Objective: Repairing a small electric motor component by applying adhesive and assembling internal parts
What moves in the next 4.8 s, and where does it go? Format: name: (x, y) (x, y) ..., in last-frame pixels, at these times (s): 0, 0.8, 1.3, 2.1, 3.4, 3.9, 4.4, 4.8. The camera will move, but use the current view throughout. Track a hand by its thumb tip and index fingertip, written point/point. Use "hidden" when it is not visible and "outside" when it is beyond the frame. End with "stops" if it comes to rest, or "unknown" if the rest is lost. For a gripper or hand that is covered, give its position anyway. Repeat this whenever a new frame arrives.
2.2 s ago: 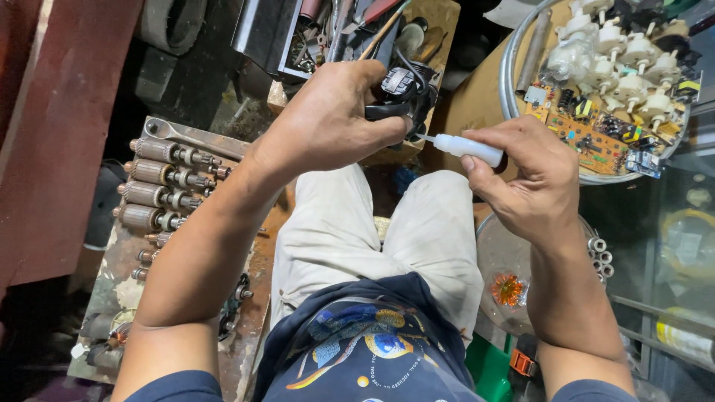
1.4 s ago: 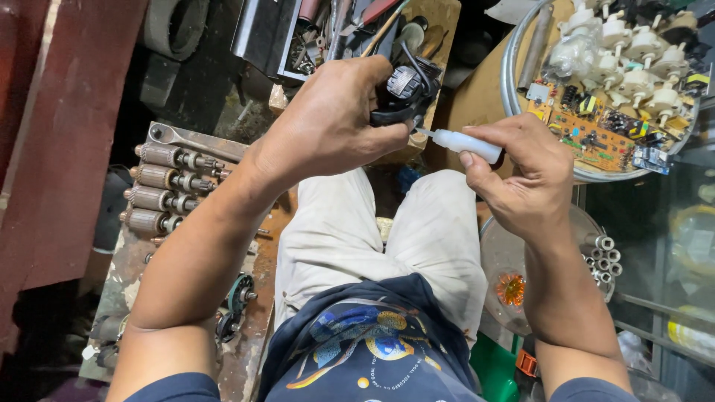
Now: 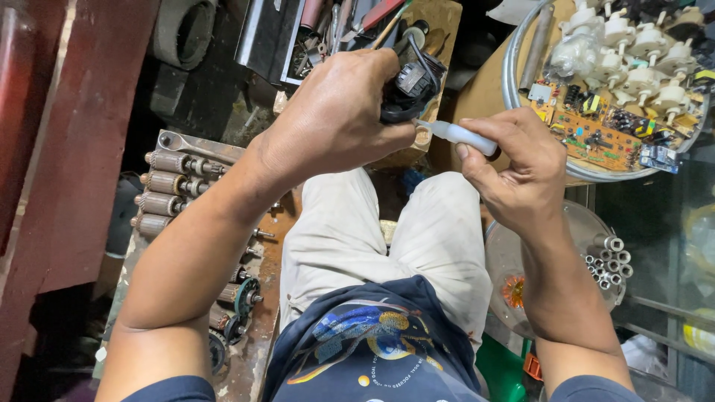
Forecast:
small white glue bottle: (464, 136) (464, 136) (464, 132) (458, 141) (450, 143) (449, 143) (463, 137) (463, 138)
right hand: (464, 151)/(466, 122) (462, 149)/(466, 120) (460, 144)/(464, 117) (457, 155)/(460, 127) (450, 158)/(452, 129) (451, 158)/(451, 132) (460, 150)/(465, 125) (461, 153)/(464, 125)

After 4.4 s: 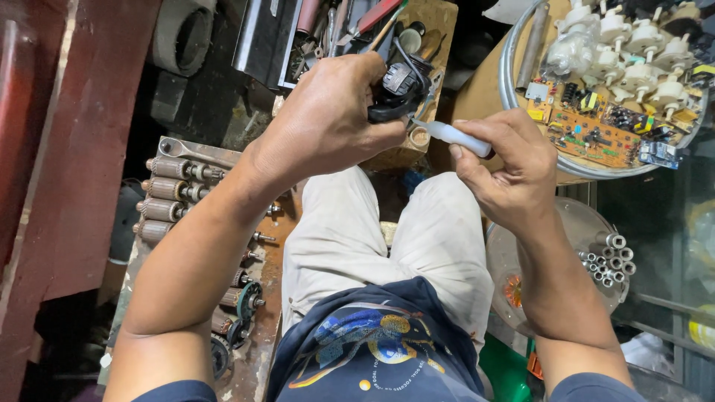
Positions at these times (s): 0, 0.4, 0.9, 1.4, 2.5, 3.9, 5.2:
black motor stator with coils and cable: (402, 88) (403, 88) (403, 88) (403, 88) (401, 90) (384, 96) (382, 98)
small white glue bottle: (459, 137) (459, 138) (456, 139) (451, 142) (460, 141) (474, 137) (492, 118)
left hand: (396, 124)/(369, 107) (396, 125)/(365, 109) (399, 125)/(371, 107) (394, 123)/(369, 110) (395, 125)/(373, 109) (387, 134)/(381, 109) (383, 138)/(377, 113)
right hand: (456, 150)/(460, 125) (457, 153)/(459, 125) (454, 154)/(456, 126) (450, 158)/(451, 130) (458, 154)/(462, 129) (475, 155)/(486, 130) (487, 135)/(501, 108)

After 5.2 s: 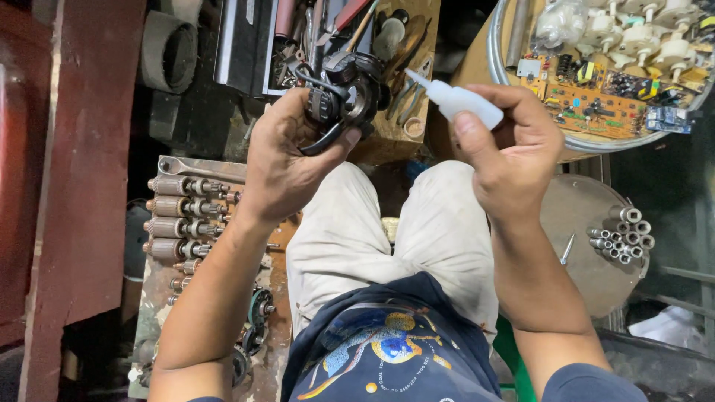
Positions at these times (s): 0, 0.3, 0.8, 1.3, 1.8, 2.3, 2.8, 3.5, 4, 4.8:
black motor stator with coils and cable: (346, 98) (344, 79) (350, 59) (358, 98) (391, 120) (383, 174) (386, 181) (389, 179) stops
small white glue bottle: (464, 104) (461, 117) (443, 122) (422, 109) (469, 99) (441, 142) (438, 154) (428, 158) (431, 157) (436, 160)
left hand: (354, 138)/(344, 114) (351, 112)/(343, 106) (355, 83)/(354, 81) (393, 131)/(360, 117) (364, 131)/(373, 118) (340, 185)/(373, 169) (330, 186)/(370, 174) (335, 183)/(375, 173) (340, 182)/(381, 172) (346, 185)/(383, 170)
right hand: (461, 122)/(472, 93) (462, 137)/(475, 112) (441, 144)/(457, 117) (420, 121)/(436, 106) (468, 114)/(484, 91) (442, 158)/(441, 130) (438, 168)/(435, 145) (428, 175)/(427, 149) (429, 172)/(430, 147) (433, 175)/(434, 151)

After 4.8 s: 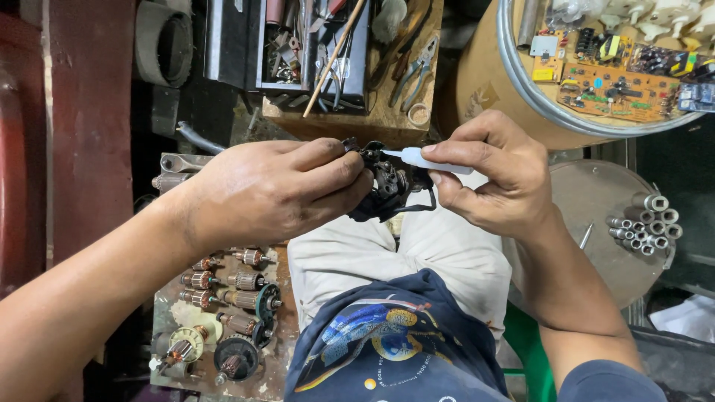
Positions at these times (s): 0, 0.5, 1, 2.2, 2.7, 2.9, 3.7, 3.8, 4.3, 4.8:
black motor stator with coils and cable: (385, 182) (385, 177) (328, 102) (339, 60) (333, 55) (326, 54) (333, 106) (337, 111) (337, 121) (310, 121)
small white glue bottle: (433, 160) (444, 158) (458, 115) (413, 118) (410, 120) (405, 117) (390, 131) (397, 132) (399, 137) (335, 137)
left hand: (334, 192)/(372, 175) (330, 191)/(368, 170) (314, 143)/(305, 120) (334, 82)/(331, 57) (333, 77)/(327, 54) (326, 83)/(318, 60) (345, 123)/(318, 86) (336, 121)/(319, 97) (354, 149)/(357, 138) (334, 152)/(332, 136)
right hand: (432, 175)/(431, 150) (439, 171)/(440, 145) (467, 129)/(472, 111) (410, 134)/(419, 112) (407, 134)/(417, 113) (401, 132)/(411, 113) (382, 145)/(393, 125) (386, 146)/(397, 126) (390, 153)/(404, 134) (344, 145)/(335, 117)

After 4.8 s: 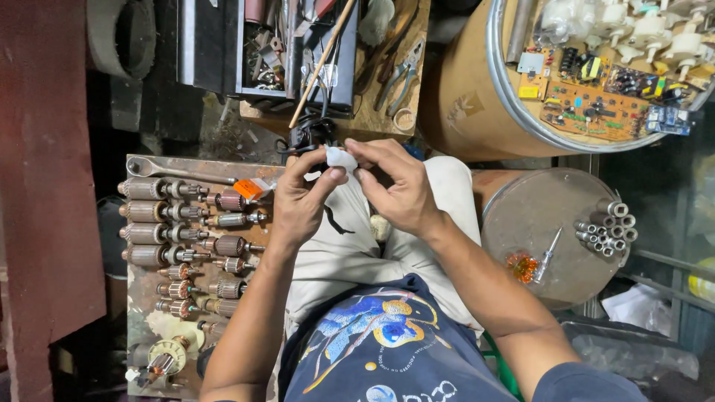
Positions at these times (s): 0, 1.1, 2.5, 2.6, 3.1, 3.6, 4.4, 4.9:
black motor stator with coils and cable: (312, 138) (248, 155) (194, 174) (206, 171) (219, 170) (218, 165) (198, 163) (197, 156)
small white glue bottle: (341, 160) (287, 171) (239, 183) (250, 180) (261, 188) (262, 181) (226, 193) (232, 191)
white conical bottle cap: hidden hidden (279, 151) (269, 156) (266, 178) (278, 166) (269, 181) (263, 184)
left hand: (338, 172)/(335, 155) (292, 189)/(285, 169) (244, 198)/(238, 179) (255, 194)/(249, 177) (271, 196)/(263, 180) (276, 191)/(269, 172) (181, 186)/(234, 171) (200, 176)/(243, 178)
right hand: (353, 170)/(346, 143) (338, 159)/(332, 152) (285, 156)/(271, 145) (280, 160)/(259, 149) (275, 180)/(259, 169) (272, 184)/(256, 169) (257, 195)/(266, 185) (260, 190)/(275, 199)

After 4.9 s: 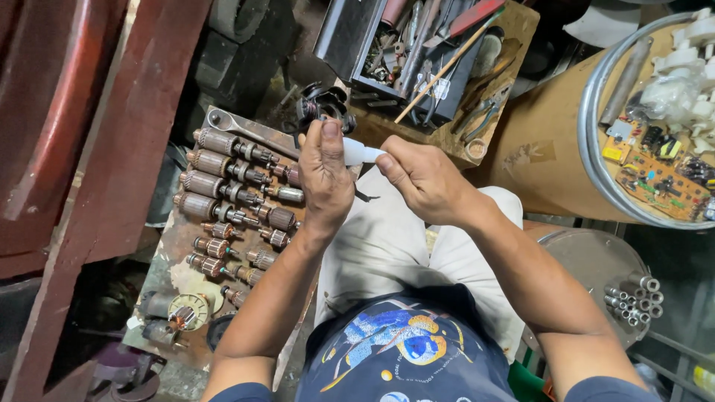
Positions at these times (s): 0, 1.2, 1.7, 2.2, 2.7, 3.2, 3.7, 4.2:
black motor stator with coils and cable: (325, 112) (325, 132) (333, 139) (337, 137) (407, 133) (482, 150) (495, 166) (519, 167)
small white glue bottle: (353, 152) hidden hidden hidden hidden (335, 174) stops
white conical bottle cap: (375, 155) hidden hidden hidden hidden (342, 171) stops
left hand: (327, 130)/(352, 145) (324, 170)/(314, 164) (326, 172)/(306, 166) (332, 173)/(310, 166) (411, 170)/(395, 170) (480, 194)/(490, 186) (479, 204)/(492, 203) (490, 249)/(511, 225)
right hand: (383, 157)/(385, 171) (340, 176)/(344, 172) (338, 188)/(337, 169) (333, 179)/(338, 165) (439, 170)/(419, 161) (475, 180)/(476, 187) (509, 187)/(500, 191) (535, 184)/(529, 185)

